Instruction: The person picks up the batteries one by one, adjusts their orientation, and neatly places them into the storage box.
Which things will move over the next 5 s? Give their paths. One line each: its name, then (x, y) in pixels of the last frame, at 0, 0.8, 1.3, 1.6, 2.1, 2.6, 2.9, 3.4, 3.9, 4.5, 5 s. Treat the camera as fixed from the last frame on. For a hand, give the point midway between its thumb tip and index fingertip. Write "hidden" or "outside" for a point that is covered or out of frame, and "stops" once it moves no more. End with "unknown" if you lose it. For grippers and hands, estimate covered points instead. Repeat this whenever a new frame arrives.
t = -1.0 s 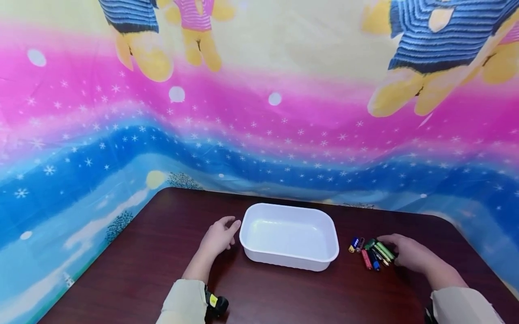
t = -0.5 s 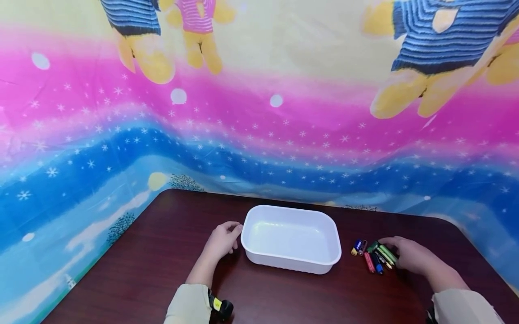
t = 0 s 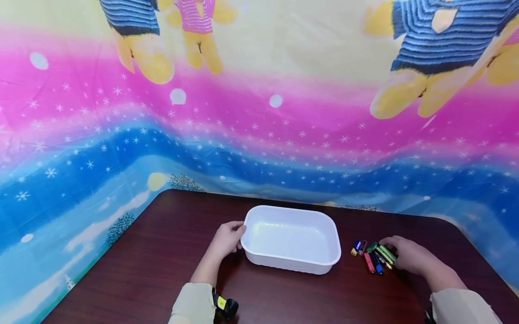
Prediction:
light green battery: (387, 253) (388, 238) (374, 224) (370, 221) (362, 216) (339, 208) (329, 206) (320, 202) (312, 199) (300, 197) (287, 202)
right hand: (394, 255) (391, 241) (375, 224) (371, 221) (363, 216) (341, 208) (331, 206) (322, 202) (313, 200) (302, 198) (289, 202)

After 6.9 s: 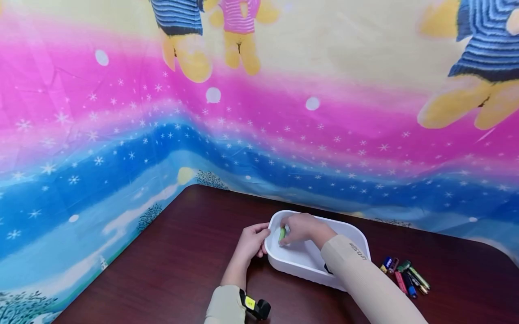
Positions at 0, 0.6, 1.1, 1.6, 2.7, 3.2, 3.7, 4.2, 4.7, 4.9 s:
green and gold battery: (418, 277) (418, 277) (418, 277) (418, 277) (418, 277) (418, 277) (418, 277) (425, 281) (430, 272) (431, 254)
right hand: (283, 237) (282, 236) (285, 232) (297, 216) (416, 263) (431, 282) (430, 283) (431, 286) (435, 276) (432, 258)

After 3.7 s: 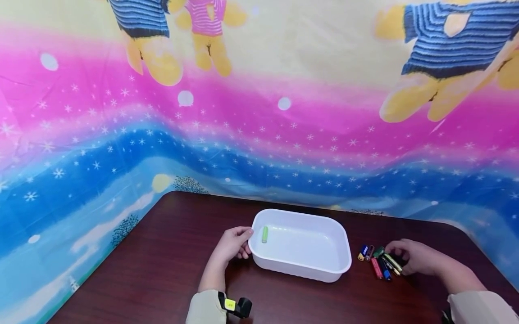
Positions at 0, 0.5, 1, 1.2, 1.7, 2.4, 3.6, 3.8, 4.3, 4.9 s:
green and gold battery: (393, 262) (396, 263) (401, 255) (400, 238) (390, 226) (374, 218) (330, 204) (325, 202) (315, 198) (305, 204)
right hand: (401, 265) (403, 267) (405, 258) (402, 242) (390, 225) (373, 216) (331, 203) (327, 202) (317, 197) (307, 204)

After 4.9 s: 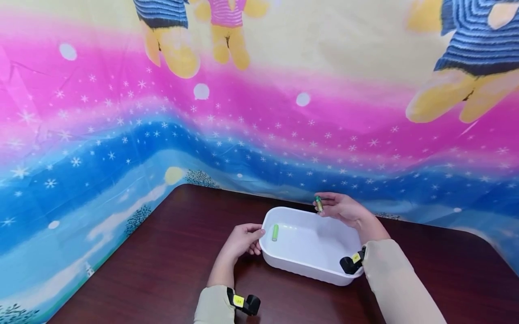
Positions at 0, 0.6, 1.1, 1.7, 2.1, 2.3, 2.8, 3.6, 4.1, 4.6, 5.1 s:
green and gold battery: (319, 204) (312, 213) (300, 220) (287, 233) (283, 232) (282, 232) (280, 232) (282, 237) stops
right hand: (321, 204) (314, 216) (301, 223) (288, 236) (284, 237) (282, 237) (281, 237) (291, 227) (347, 218) (413, 261) (417, 277)

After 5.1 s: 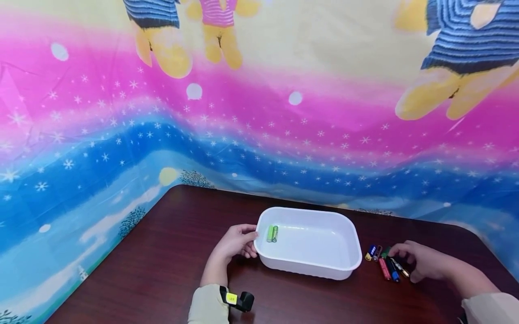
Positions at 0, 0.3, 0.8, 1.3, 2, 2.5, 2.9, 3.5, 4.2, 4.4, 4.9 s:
black and gold battery: (401, 267) (401, 267) (402, 265) (401, 245) (394, 236) (386, 229) (372, 212) (352, 205) (322, 201) (315, 208) (308, 212)
right hand: (408, 270) (406, 271) (406, 269) (401, 246) (394, 236) (384, 227) (374, 211) (354, 204) (324, 202) (318, 209) (309, 214)

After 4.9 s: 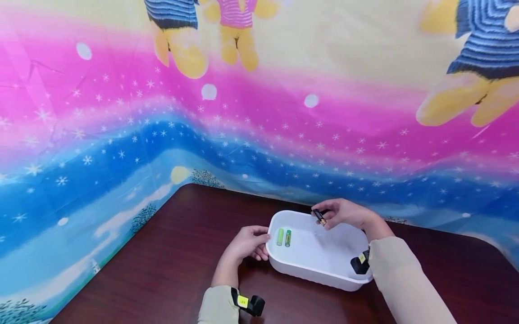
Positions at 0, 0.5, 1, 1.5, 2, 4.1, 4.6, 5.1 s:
black and gold battery: (319, 217) (314, 228) (305, 236) (296, 237) (292, 237) stops
right hand: (321, 218) (316, 229) (308, 240) (298, 241) (293, 241) (365, 253) (380, 258) (377, 252)

